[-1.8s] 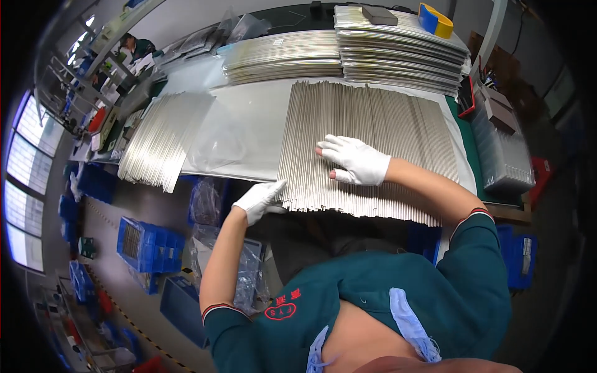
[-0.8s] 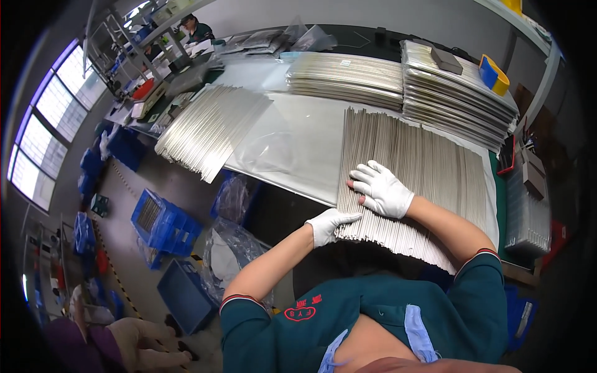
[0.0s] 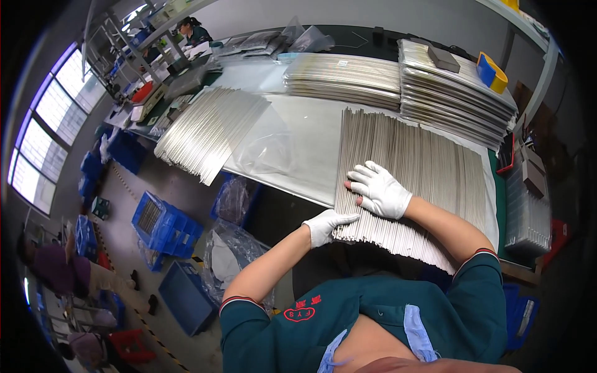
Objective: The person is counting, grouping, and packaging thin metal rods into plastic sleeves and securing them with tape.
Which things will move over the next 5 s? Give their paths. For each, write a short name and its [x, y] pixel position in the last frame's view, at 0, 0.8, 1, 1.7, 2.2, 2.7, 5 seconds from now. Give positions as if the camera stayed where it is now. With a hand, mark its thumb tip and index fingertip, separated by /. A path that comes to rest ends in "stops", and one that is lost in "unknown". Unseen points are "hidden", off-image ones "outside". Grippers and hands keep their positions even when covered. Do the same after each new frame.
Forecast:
bundle of thin metal rods: [353, 169] [353, 169] [354, 170] [354, 172] [354, 173] [355, 172] [246, 163]
left hand: [356, 217]/[361, 216] [357, 216]/[364, 215] [352, 212]/[362, 214] [351, 210]/[361, 214] [350, 212]/[361, 214] [346, 213]/[361, 216] [274, 142]/[258, 141]
right hand: [358, 198]/[350, 182] [359, 198]/[351, 181] [358, 199]/[349, 180] [352, 199]/[344, 180] [371, 193]/[373, 186] [371, 202]/[372, 196] [330, 186]/[327, 169]

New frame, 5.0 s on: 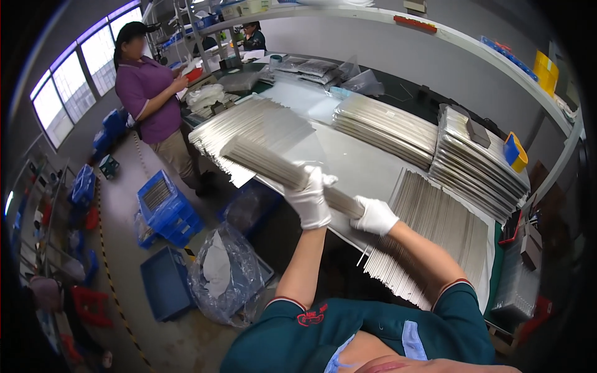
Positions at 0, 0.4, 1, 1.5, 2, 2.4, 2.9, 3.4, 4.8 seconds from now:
clear plastic sleeve: [306, 149] [306, 149] [299, 163] [310, 159] [329, 171] [363, 188] [353, 198] [362, 196] [348, 184]
bundle of thin metal rods: [294, 177] [338, 239] [410, 227] [378, 257] [375, 264] [376, 240] [380, 250] [388, 225] [340, 181]
left hand: [322, 167]/[309, 161] [323, 213]/[323, 205] [300, 187]/[295, 175] [317, 174]/[306, 147] [352, 205]/[356, 195] [359, 249]/[364, 243] [339, 243]/[358, 229] [384, 270]/[399, 259] [338, 228]/[334, 231]
right hand: [353, 221]/[354, 206] [368, 267]/[338, 272] [425, 281]/[403, 272] [397, 284]/[377, 283] [380, 270]/[369, 273] [372, 242]/[365, 243] [379, 252]/[370, 253] [385, 220]/[379, 222] [347, 209]/[366, 198]

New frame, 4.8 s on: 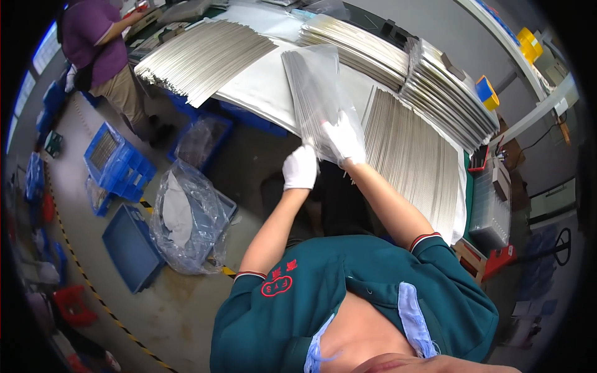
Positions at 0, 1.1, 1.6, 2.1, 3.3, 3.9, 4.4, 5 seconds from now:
clear plastic sleeve: [319, 98] [294, 104] [282, 101] [279, 106] stops
bundle of thin metal rods: [306, 98] [291, 100] [282, 96] stops
bundle of thin metal rods: [390, 149] [390, 149] [390, 149] [390, 149] [390, 149] [390, 149] [402, 149] [410, 157]
left hand: [311, 143]/[306, 148] [299, 146]/[305, 120] [278, 143]/[281, 119] [331, 162]/[326, 177] [336, 178]/[333, 185] [335, 168]/[331, 178] [356, 173]/[364, 184] [379, 187]/[396, 199]
right hand: [323, 121]/[339, 113] [293, 158]/[291, 176] [268, 179]/[262, 203] [376, 222]/[360, 211] [347, 141]/[352, 139] [345, 130]/[353, 132] [352, 137]/[354, 132] [355, 134]/[357, 136]

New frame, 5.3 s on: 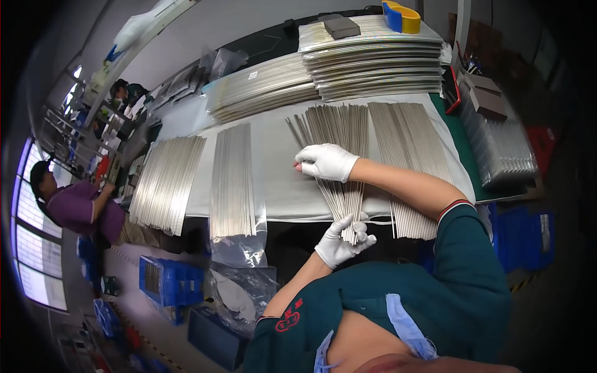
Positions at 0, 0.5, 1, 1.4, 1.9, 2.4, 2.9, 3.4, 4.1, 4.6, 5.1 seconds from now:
clear plastic sleeve: [236, 191] [236, 191] [236, 191] [236, 191] [236, 191] [236, 191] [238, 196] [259, 182] [254, 178] [246, 181] [248, 175]
bundle of thin metal rods: [233, 183] [233, 183] [233, 183] [233, 183] [233, 183] [233, 183] [237, 184] [256, 173] [253, 164] [246, 164] [242, 166]
bundle of thin metal rods: [340, 173] [337, 168] [289, 127] [267, 106] [221, 185] [317, 217] [355, 211] [365, 211] [351, 251] [293, 213] [263, 170]
left hand: [346, 215]/[361, 216] [365, 207]/[370, 211] [339, 212]/[335, 197] [283, 87]/[258, 76] [235, 164]/[223, 164] [298, 185]/[304, 192] [249, 254]/[234, 233] [307, 197]/[305, 196] [267, 216]/[264, 211] [276, 207]/[275, 199] [280, 206]/[279, 201]
right hand: [301, 168]/[304, 163] [337, 143]/[320, 166] [285, 151]/[282, 146] [270, 152]/[268, 136] [297, 199]/[293, 187] [333, 225]/[315, 233] [371, 211]/[354, 213] [371, 209]/[359, 212] [380, 283]/[372, 269] [279, 201]/[278, 204] [262, 167]/[263, 151]

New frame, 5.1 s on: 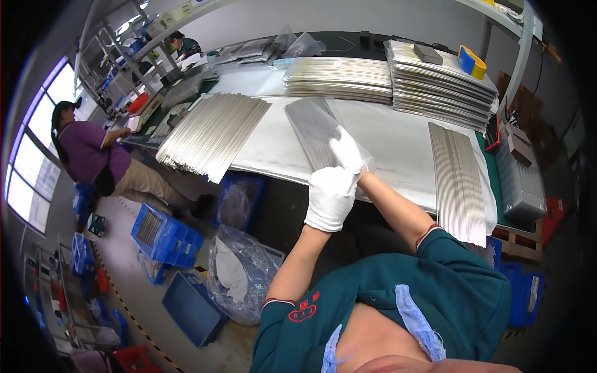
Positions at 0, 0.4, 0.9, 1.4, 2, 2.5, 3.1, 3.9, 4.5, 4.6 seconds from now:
clear plastic sleeve: [322, 142] [331, 153] [324, 143] [322, 159] [316, 165] stops
bundle of thin metal rods: [331, 145] [340, 145] [334, 141] [332, 158] stops
bundle of thin metal rods: [458, 180] [458, 180] [458, 180] [458, 180] [458, 180] [456, 182] [454, 182] [416, 97] [394, 162] [399, 171]
left hand: [353, 174]/[355, 168] [368, 225]/[372, 218] [358, 172]/[351, 156] [328, 213]/[331, 182] [374, 245]/[375, 249] [450, 215]/[455, 226] [465, 214]/[460, 221] [446, 95]/[437, 94] [388, 127]/[388, 126] [393, 133]/[393, 132]
right hand: [329, 142]/[332, 129] [375, 205]/[377, 183] [371, 186]/[377, 192] [332, 237]/[332, 243] [498, 226]/[489, 250] [448, 235]/[452, 248] [449, 166]/[443, 173] [386, 145]/[389, 144] [428, 186]/[409, 199] [425, 189]/[409, 201]

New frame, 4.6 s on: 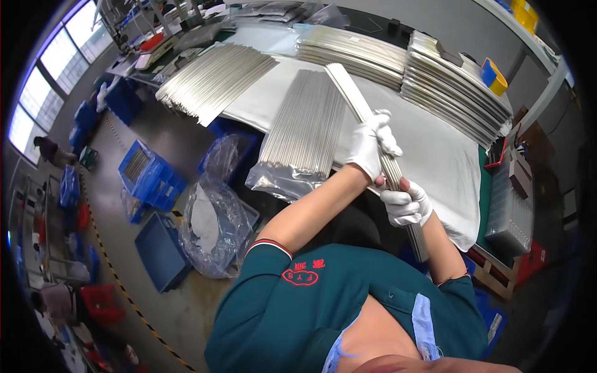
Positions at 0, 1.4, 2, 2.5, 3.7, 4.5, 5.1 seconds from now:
clear plastic sleeve: [300, 131] [331, 135] [326, 132] [326, 123] [325, 130] [300, 144] [300, 148]
bundle of thin metal rods: [314, 123] [340, 125] [337, 123] hidden hidden hidden hidden
bundle of thin metal rods: [382, 154] [413, 191] [381, 220] [328, 157] [336, 129] [314, 137] [317, 141]
left hand: [384, 113]/[384, 112] [336, 177]/[336, 171] [334, 171]/[339, 164] [341, 176]/[340, 165] [354, 181]/[353, 170] [292, 186]/[285, 151] [313, 152]/[307, 129]
right hand: [405, 179]/[384, 186] [412, 227]/[409, 224] [387, 237]/[381, 242] [324, 158]/[319, 168] [362, 191]/[367, 196] [293, 227]/[306, 221] [315, 214]/[301, 225]

